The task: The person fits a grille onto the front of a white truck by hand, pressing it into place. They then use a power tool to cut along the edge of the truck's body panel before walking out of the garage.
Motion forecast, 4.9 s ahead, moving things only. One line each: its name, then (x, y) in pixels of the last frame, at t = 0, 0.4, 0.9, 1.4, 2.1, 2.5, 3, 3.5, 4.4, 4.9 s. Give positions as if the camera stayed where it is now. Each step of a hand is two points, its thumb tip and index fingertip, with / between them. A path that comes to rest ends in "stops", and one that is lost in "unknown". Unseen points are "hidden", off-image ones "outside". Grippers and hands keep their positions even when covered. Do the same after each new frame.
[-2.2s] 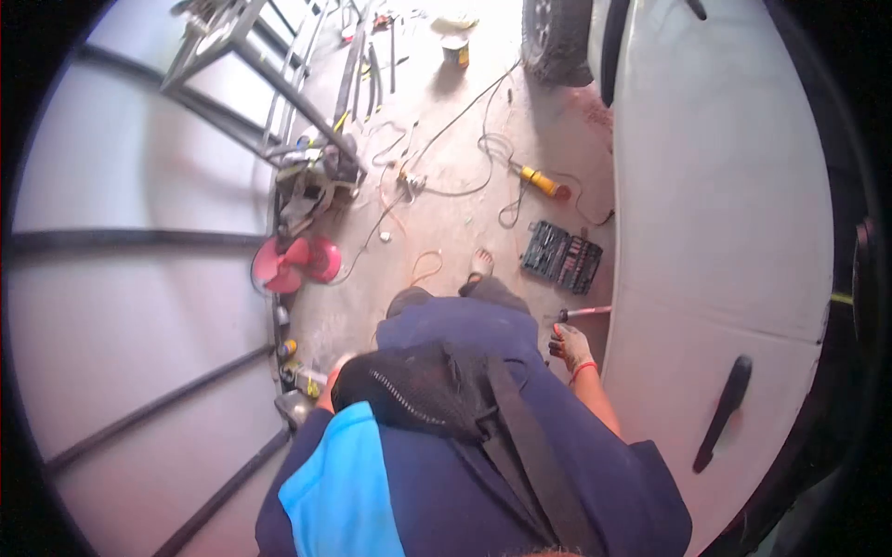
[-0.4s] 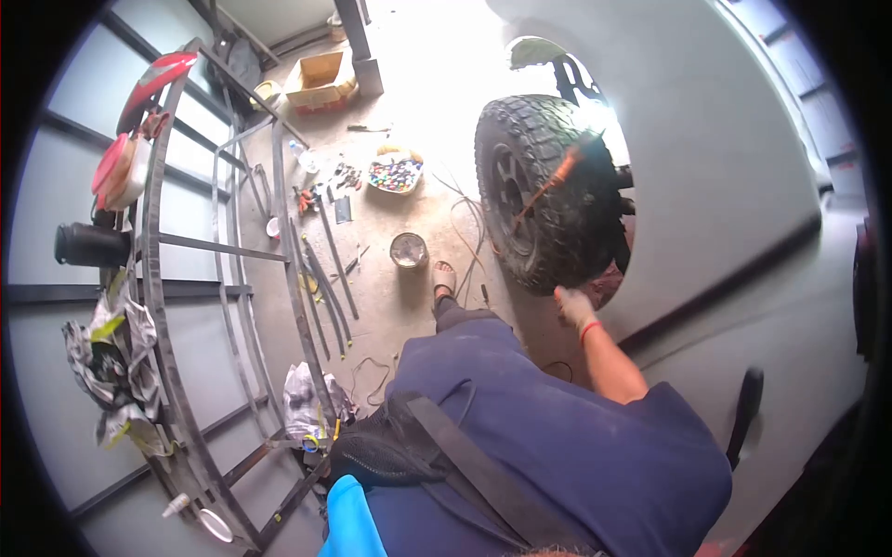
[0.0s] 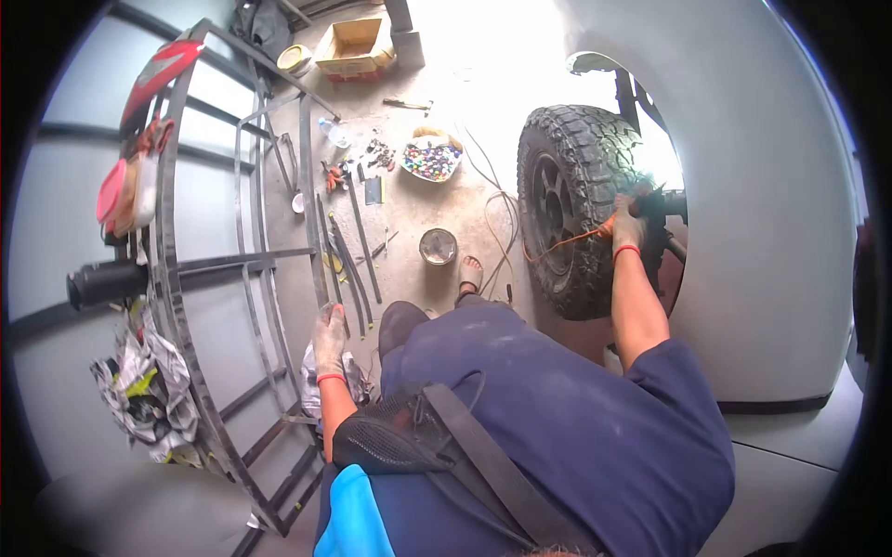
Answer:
work lamp with metal hood and orange handle: (634, 202) (637, 204) (556, 366) (526, 408) (557, 379) (610, 523) (691, 484) (803, 213) (729, 234) (699, 221)
left hand: (336, 304)/(335, 302) (360, 314)/(357, 317) (341, 212)/(341, 219) (387, 254)/(386, 249) (497, 417)/(522, 400) (520, 520)/(566, 504) (579, 506)/(635, 454) (565, 363)/(614, 331) (623, 377)/(653, 257) (617, 282)/(633, 232)
right hand: (619, 191)/(637, 213) (618, 229)/(628, 235) (522, 397)/(545, 401) (475, 430)/(502, 441) (496, 429)/(535, 444) (487, 482)/(518, 505) (405, 443)/(407, 448) (603, 476)/(603, 462) (806, 421)/(816, 417) (824, 408)/(834, 380)

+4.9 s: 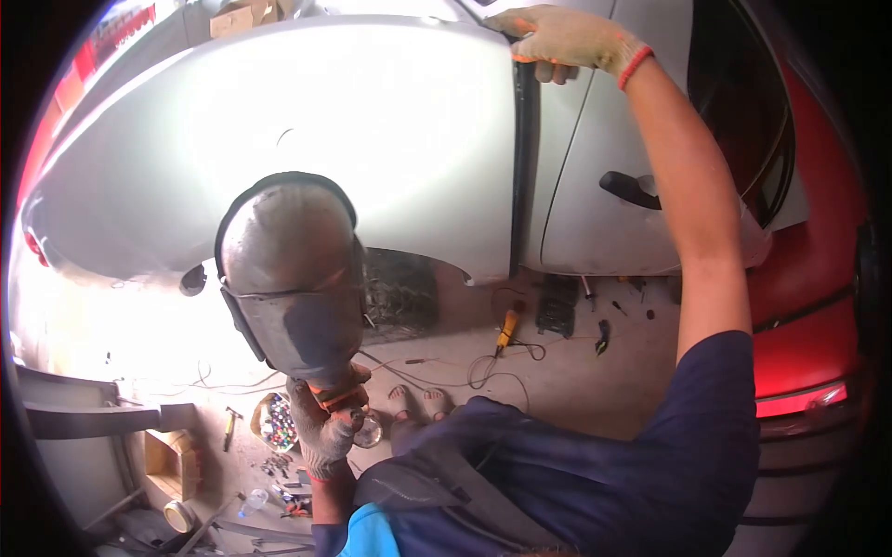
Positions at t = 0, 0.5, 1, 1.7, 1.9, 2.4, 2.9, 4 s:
work lamp with metal hood and orange handle: (300, 292) (385, 275) (373, 280) (427, 270) (428, 274) (409, 275) (406, 280) (430, 270)
left hand: (351, 417)/(319, 352) (368, 389)/(356, 333) (362, 383)/(352, 340) (412, 388)/(401, 324) (415, 392)/(405, 331) (398, 395)/(387, 332) (397, 393)/(385, 333) (412, 371)/(409, 317)
right hand: (527, 57)/(497, 37) (537, 47)/(515, 18) (516, 29)/(515, 26) (514, 38)/(519, 28) (523, 37)/(529, 37) (522, 33)/(517, 26) (540, 44)/(549, 44) (540, 54)/(542, 48)

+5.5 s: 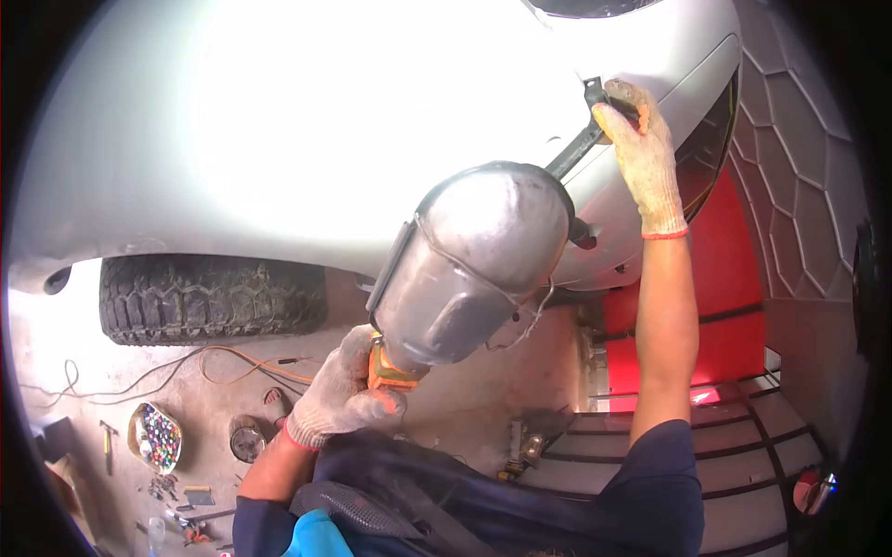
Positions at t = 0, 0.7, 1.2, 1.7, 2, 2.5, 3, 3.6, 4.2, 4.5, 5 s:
work lamp with metal hood and orange handle: (460, 278) (413, 287) (399, 313) (525, 369) (505, 387) (492, 422) (387, 375) (193, 247) (190, 267) (209, 269) hidden
left hand: (399, 406)/(395, 328) (372, 421)/(367, 345) (399, 447)/(361, 370) (523, 452)/(483, 403) (499, 423)/(483, 399) (489, 437)/(484, 422) (393, 421)/(362, 407) (217, 272)/(187, 276) (222, 282)/(198, 294) (239, 286)/(207, 281) (409, 368)/(392, 352)
right hand: (599, 101)/(608, 83) (601, 111)/(612, 94) (570, 314)/(577, 288) (463, 482)/(460, 486) (476, 492)/(468, 496) (424, 511)/(414, 513) (464, 459)/(457, 460) (468, 422)/(465, 427) (459, 481)/(452, 484) (464, 476)/(456, 480) (535, 428)/(527, 430)

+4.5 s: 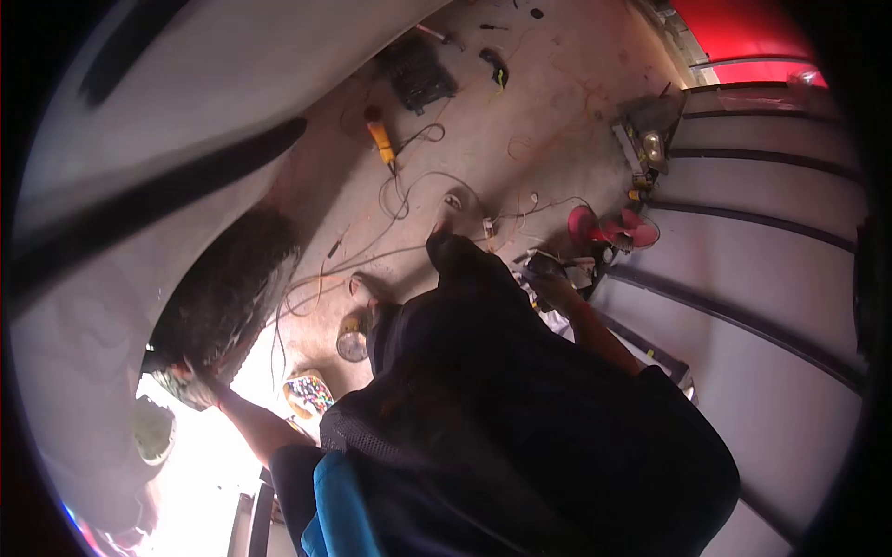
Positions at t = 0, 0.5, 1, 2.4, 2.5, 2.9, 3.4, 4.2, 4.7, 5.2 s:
left hand: (183, 348)/(179, 359) (383, 200)/(355, 201) (464, 57)/(458, 64) outside outside outside outside (699, 40)/(696, 39) (726, 85)/(723, 85) (757, 136)/(754, 139)
right hand: (532, 278)/(529, 284) (609, 163)/(603, 166) (587, 216)/(581, 223) (664, 69)/(659, 70) (668, 67)/(662, 68) (695, 53)/(691, 56) (698, 55)/(695, 57) (736, 92)/(733, 93) (722, 86)/(719, 85) (728, 95)/(726, 94)

